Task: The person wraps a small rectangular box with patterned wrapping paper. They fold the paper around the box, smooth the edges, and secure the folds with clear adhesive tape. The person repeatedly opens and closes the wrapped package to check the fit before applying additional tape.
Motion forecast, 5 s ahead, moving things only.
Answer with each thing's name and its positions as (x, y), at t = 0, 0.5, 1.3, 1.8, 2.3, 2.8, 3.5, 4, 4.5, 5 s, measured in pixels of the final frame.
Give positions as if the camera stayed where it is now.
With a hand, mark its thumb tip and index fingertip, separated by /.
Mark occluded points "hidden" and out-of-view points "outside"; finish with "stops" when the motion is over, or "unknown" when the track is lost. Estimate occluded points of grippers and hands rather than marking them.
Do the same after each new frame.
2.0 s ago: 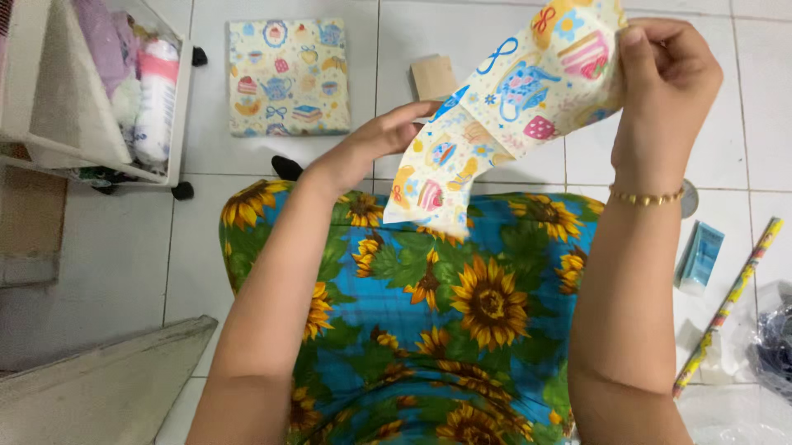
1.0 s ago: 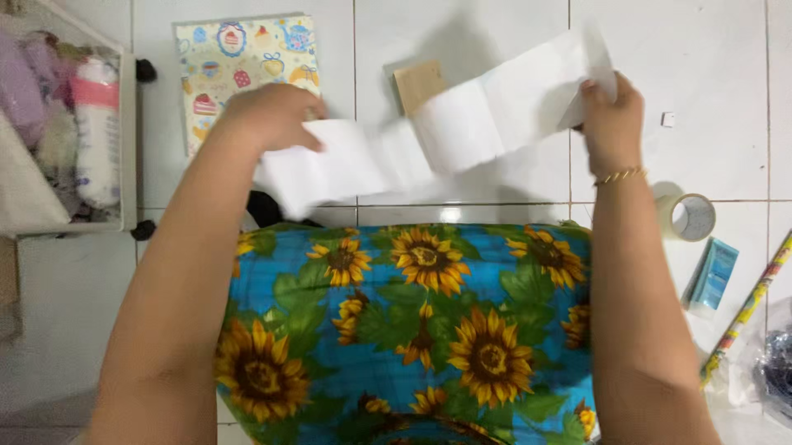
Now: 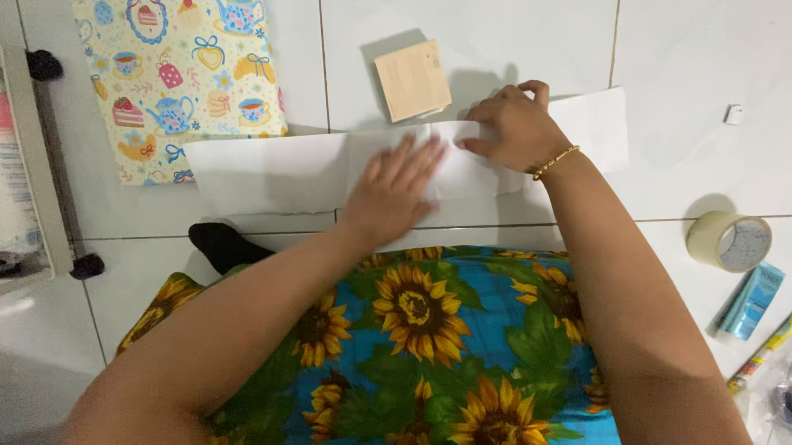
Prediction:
small green and beige box: (412, 80) (412, 80) (412, 80) (412, 80) (405, 66) (541, 144) (514, 148) (511, 134) (505, 157) (506, 154)
patterned wrapping paper strip: (476, 158) (483, 174) (505, 177) (512, 170) (498, 173) (503, 173) (478, 168) (480, 170) (475, 169) (474, 166)
patterned wrapping paper strip: hidden hidden (287, 166) (263, 148) (277, 157) stops
left hand: (440, 211)/(444, 148) (430, 189)/(429, 125) (404, 170)/(403, 105) (382, 168)/(387, 103) (412, 98)/(398, 18) (539, 193)/(536, 100) (491, 199)/(476, 121) (494, 204)/(462, 116) stops
right hand: (459, 147)/(467, 123) (462, 129)/(477, 140) (488, 145)/(505, 150) (504, 140)/(521, 143) (547, 168)/(630, 125) (541, 155)/(552, 123) (527, 151)/(545, 133) (528, 173)/(523, 133) (508, 191)/(500, 121) (522, 190)/(507, 120)

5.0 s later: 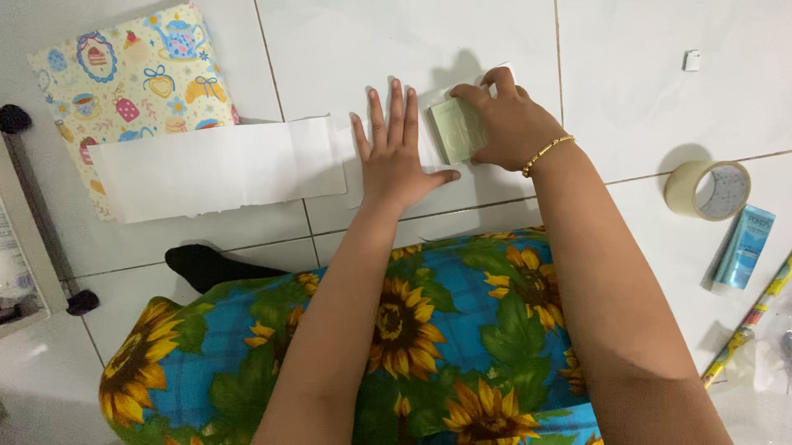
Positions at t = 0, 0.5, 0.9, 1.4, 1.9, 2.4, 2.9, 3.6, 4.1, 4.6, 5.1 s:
small green and beige box: (458, 129) (458, 126) (466, 127) (468, 123) (468, 127) (462, 130) (462, 129) (476, 163) outside outside outside
patterned wrapping paper strip: (428, 146) (429, 145) (431, 147) (452, 165) (453, 166) (484, 134) (482, 117) (432, 188) outside outside outside
left hand: (459, 180)/(410, 89) (460, 182)/(409, 92) (464, 178)/(405, 90) (462, 144)/(452, 97) (463, 144)/(455, 97) (462, 139)/(456, 90) (463, 141)/(434, 91) (486, 176)/(471, 42) outside outside outside/(431, 352)
right hand: (483, 163)/(456, 90) (480, 165)/(455, 88) (485, 163)/(505, 57) (525, 118)/(534, 100) (499, 121)/(514, 117) (485, 117)/(491, 119) (485, 119)/(499, 110) (514, 152)/(504, 103) outside outside outside

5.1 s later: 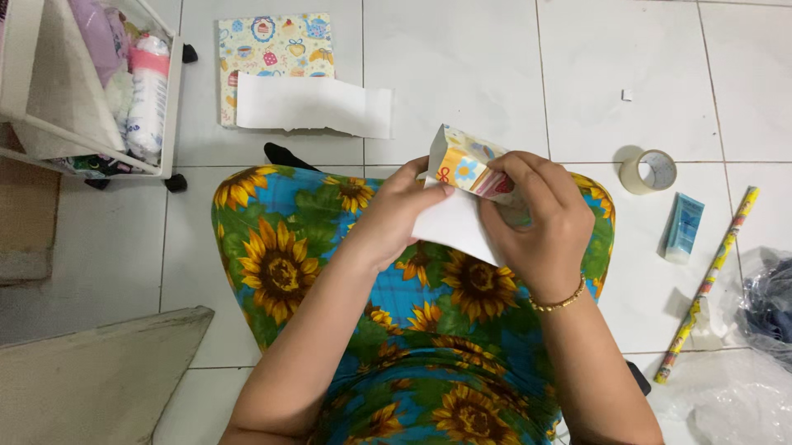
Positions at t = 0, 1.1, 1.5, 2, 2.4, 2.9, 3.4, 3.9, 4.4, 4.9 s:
small green and beige box: (495, 198) (441, 183) (443, 229) (426, 200) (431, 203) (426, 198) (445, 207) (457, 210) (477, 208) (491, 205)
patterned wrapping paper strip: (468, 195) (474, 213) (475, 268) (453, 188) (456, 192) (456, 223) (465, 242) (478, 243) (496, 247) (489, 227)
left hand: (444, 187)/(445, 164) (463, 216)/(451, 174) (468, 261)/(449, 218) (445, 197)/(438, 177) (444, 192)/(440, 176) (455, 233)/(446, 199) (465, 272)/(456, 204) (463, 257)/(442, 197) (474, 253)/(446, 199) (482, 240)/(452, 194)
right hand: (491, 192)/(501, 162) (476, 225)/(497, 182) (479, 256)/(501, 215) (481, 218)/(481, 196) (494, 194)/(485, 191) (481, 242)/(494, 218) (483, 244)/(509, 199) (488, 236)/(503, 185) (502, 229)/(509, 218) (485, 227)/(498, 172)

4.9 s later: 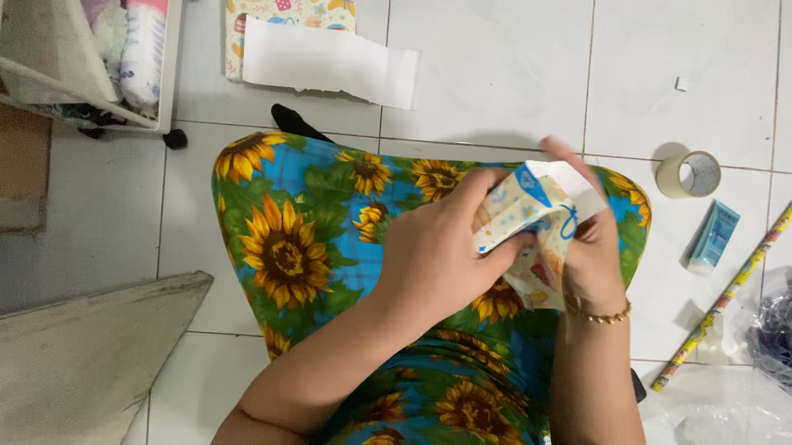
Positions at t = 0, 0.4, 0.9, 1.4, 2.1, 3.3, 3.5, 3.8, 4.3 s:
small green and beige box: (544, 198) (541, 203) (537, 208) (579, 227) (593, 230) (572, 230) (571, 231) (563, 234) (546, 224)
patterned wrapping paper strip: (538, 222) (566, 238) (539, 245) (520, 221) (531, 241) (562, 232) (564, 231) (575, 225) (573, 221)
left hand: (532, 239)/(503, 181) (520, 243)/(529, 181) (488, 228)/(496, 189) (502, 205)/(512, 181) (491, 229)/(516, 219) (507, 229)/(531, 226) (511, 227)/(533, 222) (535, 231)/(538, 224) (524, 219)/(527, 215)
right hand: (531, 221)/(553, 158) (531, 213)/(548, 170) (557, 235)/(582, 211) (600, 217)/(631, 177) (594, 236)/(670, 186) (547, 263)/(595, 210) (546, 262)/(594, 210) (540, 259)/(586, 209) (596, 312)/(614, 257)

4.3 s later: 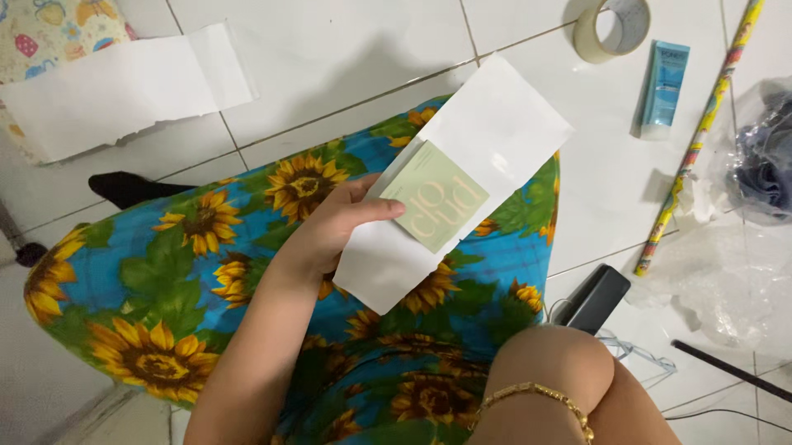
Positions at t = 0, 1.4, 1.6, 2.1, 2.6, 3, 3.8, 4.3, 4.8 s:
small green and beige box: (432, 197) (432, 201) (437, 198) (427, 259) (395, 291) (392, 293) (385, 288) (391, 272) (390, 260)
patterned wrapping paper strip: (460, 183) (426, 191) (431, 189) (432, 214) (381, 304) (386, 305) (385, 306) (400, 299) (391, 292)
left hand: (397, 209)/(413, 187) (393, 183)/(414, 170) (414, 179)/(416, 150) (399, 267)/(400, 186) (373, 255)/(388, 215) (376, 252)/(389, 228) (346, 271)/(386, 219) (321, 280)/(374, 213) (383, 289)/(396, 239)
right hand: (474, 336)/(496, 239) (428, 247)/(452, 146) (428, 245)/(460, 146) (514, 227)/(461, 185) (416, 311)/(382, 291) (410, 327)/(360, 320) (408, 335)/(365, 292) (418, 305)/(374, 277) (403, 357)/(358, 309)

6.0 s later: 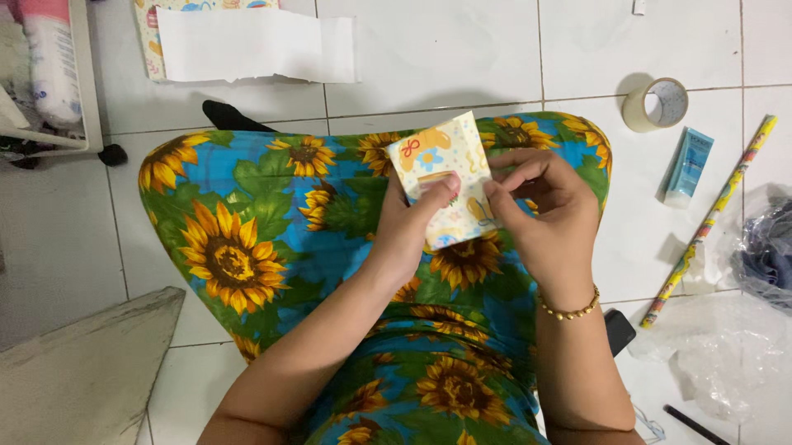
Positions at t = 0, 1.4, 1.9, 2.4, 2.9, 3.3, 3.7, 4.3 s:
small green and beige box: (445, 183) (484, 250) (480, 259) (487, 190) (502, 201) (516, 201) (528, 199) (549, 197)
patterned wrapping paper strip: (445, 180) (486, 234) (486, 252) (485, 185) (467, 203) (492, 198) (480, 201) (486, 196)
left hand: (448, 183)/(436, 158) (481, 244)/(479, 211) (482, 250)/(478, 215) (433, 174)/(459, 169) (371, 139)/(448, 159) (457, 201)/(457, 193) (455, 192)/(453, 202) (411, 183)/(418, 194)
right hand: (489, 190)/(505, 188) (505, 260)/(504, 218) (499, 271)/(508, 223) (532, 176)/(515, 156) (566, 176)/(553, 152) (552, 199)/(582, 149) (534, 200)/(493, 146) (547, 237)/(558, 154)

